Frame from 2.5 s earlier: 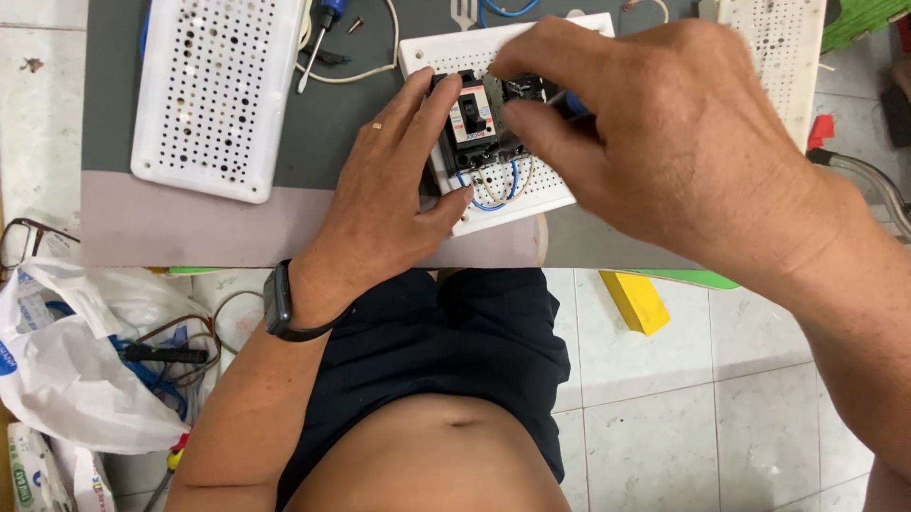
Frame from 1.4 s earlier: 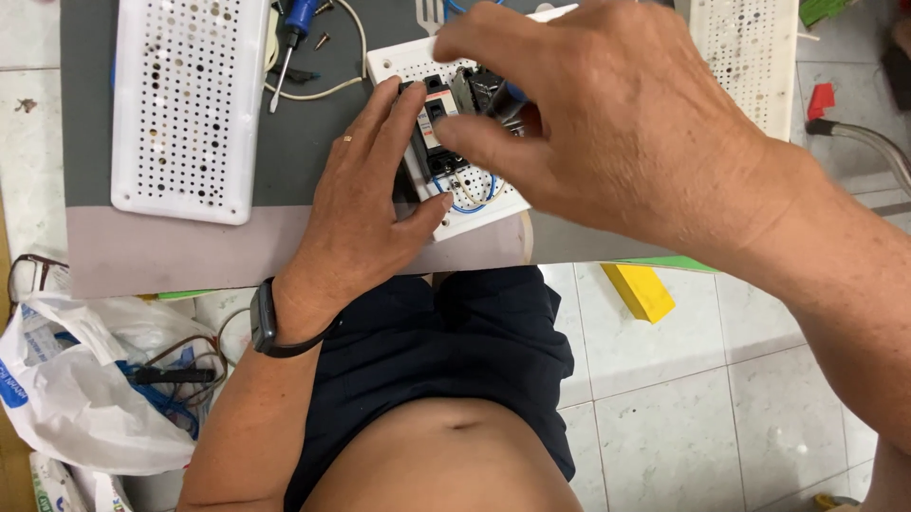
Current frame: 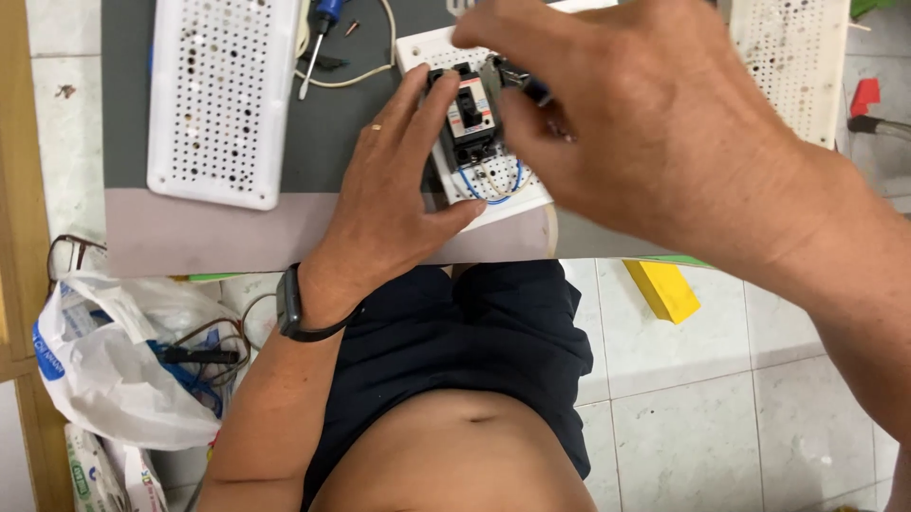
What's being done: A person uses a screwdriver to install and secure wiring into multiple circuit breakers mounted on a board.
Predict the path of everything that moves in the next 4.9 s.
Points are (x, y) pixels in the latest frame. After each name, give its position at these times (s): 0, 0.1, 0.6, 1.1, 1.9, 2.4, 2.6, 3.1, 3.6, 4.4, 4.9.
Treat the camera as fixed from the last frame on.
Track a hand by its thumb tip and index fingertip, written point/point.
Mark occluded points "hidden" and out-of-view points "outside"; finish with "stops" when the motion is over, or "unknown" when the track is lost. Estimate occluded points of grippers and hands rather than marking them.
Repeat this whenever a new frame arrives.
grey screwdriver with blue cap: (530, 90) (524, 91) (526, 93) (528, 95) (522, 109) (556, 113) (542, 127) (543, 123) (543, 130) (547, 133) (559, 122)
right hand: (524, 76)/(471, 36) (515, 81)/(463, 24) (539, 77)/(501, 55) (504, 96)/(475, 32) (540, 95)/(470, 22) (568, 104)/(506, 28) (550, 121)/(491, 63) (550, 120)/(498, 62) (549, 123)/(496, 64) (550, 123)/(502, 73) (504, 112)/(523, 84)

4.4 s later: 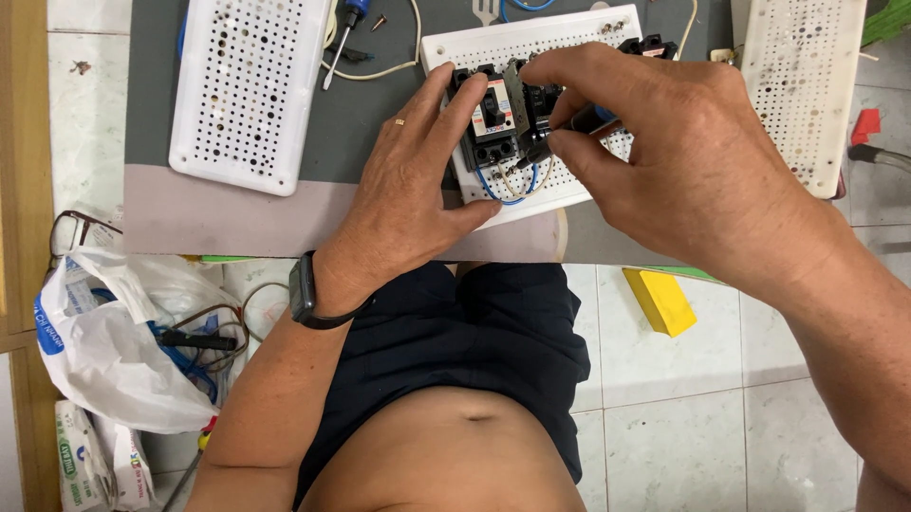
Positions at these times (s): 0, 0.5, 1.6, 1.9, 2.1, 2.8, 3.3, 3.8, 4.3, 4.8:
grey screwdriver with blue cap: (567, 134) (578, 125) (548, 123) (544, 126) (555, 128) (554, 135) (553, 133) (548, 132) (556, 132) (660, 202)
white perforated board with circuit breakers: (545, 117) (543, 117) (541, 117) (541, 117) (537, 118) (539, 117) (537, 116) (538, 116) (539, 122) (574, 119)
left hand: (495, 205)/(480, 79) (495, 206)/(481, 80) (495, 206)/(483, 80) (495, 204)/(482, 79) (494, 207)/(479, 83) (494, 205)/(479, 81) (492, 208)/(479, 84) (493, 207)/(480, 81) (495, 207)/(481, 84) (501, 182)/(482, 68)
right hand: (570, 124)/(528, 72) (525, 112)/(546, 84) (542, 114)/(508, 62) (536, 120)/(498, 62) (511, 120)/(500, 54) (520, 111)/(499, 68) (509, 113)/(499, 61) (507, 118)/(490, 63) (542, 132)/(505, 50) (725, 170)/(724, 145)

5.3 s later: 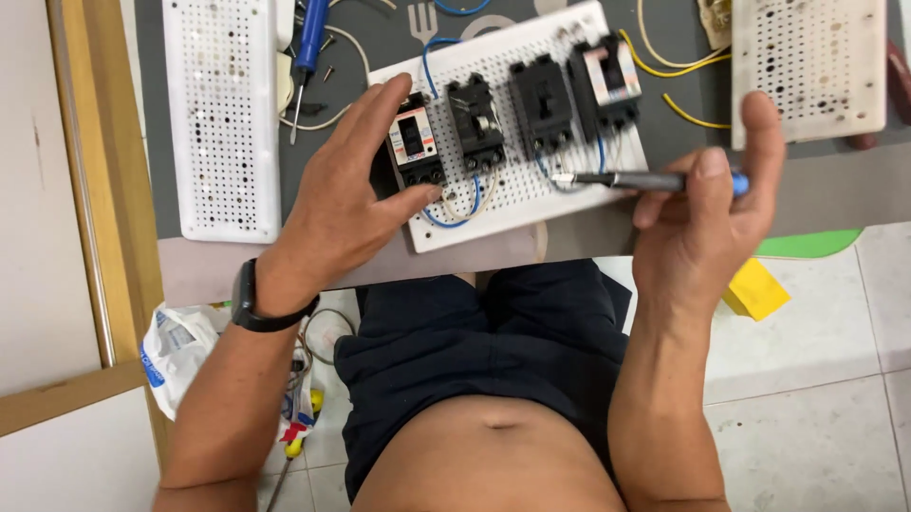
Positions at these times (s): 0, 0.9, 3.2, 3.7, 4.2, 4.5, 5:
grey screwdriver with blue cap: (648, 181) (532, 133) (477, 125) (479, 121) (443, 129) (449, 117) hidden
white perforated board with circuit breakers: (508, 125) (489, 138) (469, 148) (475, 145) (476, 148) (479, 148) (484, 147)
left hand: (435, 188)/(404, 79) (436, 202)/(370, 115) (445, 218)/(366, 114) (460, 223)/(391, 118) (456, 220)/(387, 117) (450, 204)/(381, 113) (482, 192)/(398, 93)
right hand: (704, 151)/(751, 98) (489, 106)/(474, 52) (462, 116)/(450, 107) (455, 77)/(468, 105) (428, 111)/(363, 90) (449, 110)/(364, 71) (440, 80)/(423, 71)

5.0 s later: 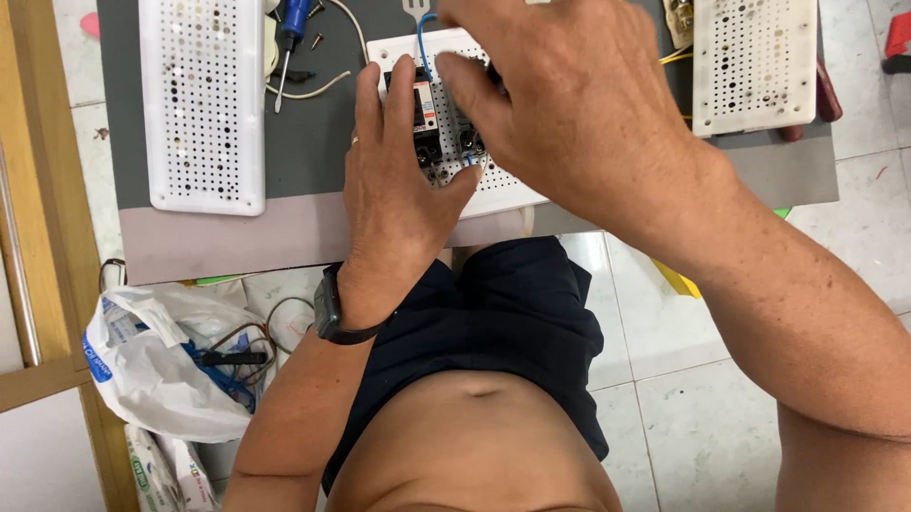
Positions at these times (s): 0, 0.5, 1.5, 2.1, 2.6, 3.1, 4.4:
grey screwdriver with blue cap: hidden hidden (496, 83) (487, 83) (481, 93) (482, 89) (491, 90)
left hand: (477, 168)/(403, 62) (464, 165)/(436, 73) (470, 175)/(419, 87) (468, 166)/(410, 80) stops
right hand: (473, 41)/(459, 30) (499, 73)/(439, 38) (493, 77)/(432, 33) (467, 61)/(434, 7) (480, 82)/(424, 24) (454, 60)/(422, 26) (476, 77)/(429, 32)

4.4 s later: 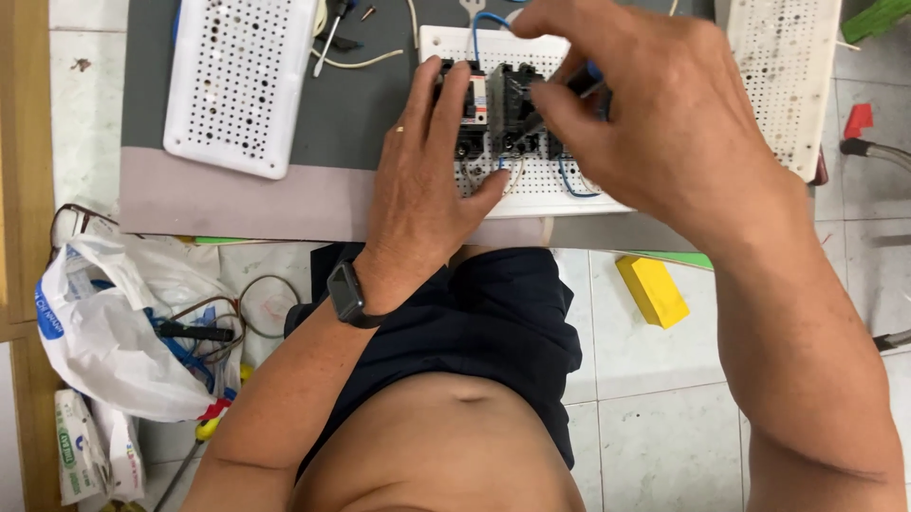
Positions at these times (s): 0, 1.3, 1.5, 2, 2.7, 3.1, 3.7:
grey screwdriver with blue cap: (567, 94) (573, 82) (579, 80) (565, 102) (556, 107) (559, 100) (562, 100)
right hand: (552, 79)/(522, 24) (566, 82)/(511, 20) (550, 61)/(542, 30) (565, 81)/(538, 39) (553, 76)/(530, 32) (565, 86)/(515, 21) (544, 85)/(522, 23)

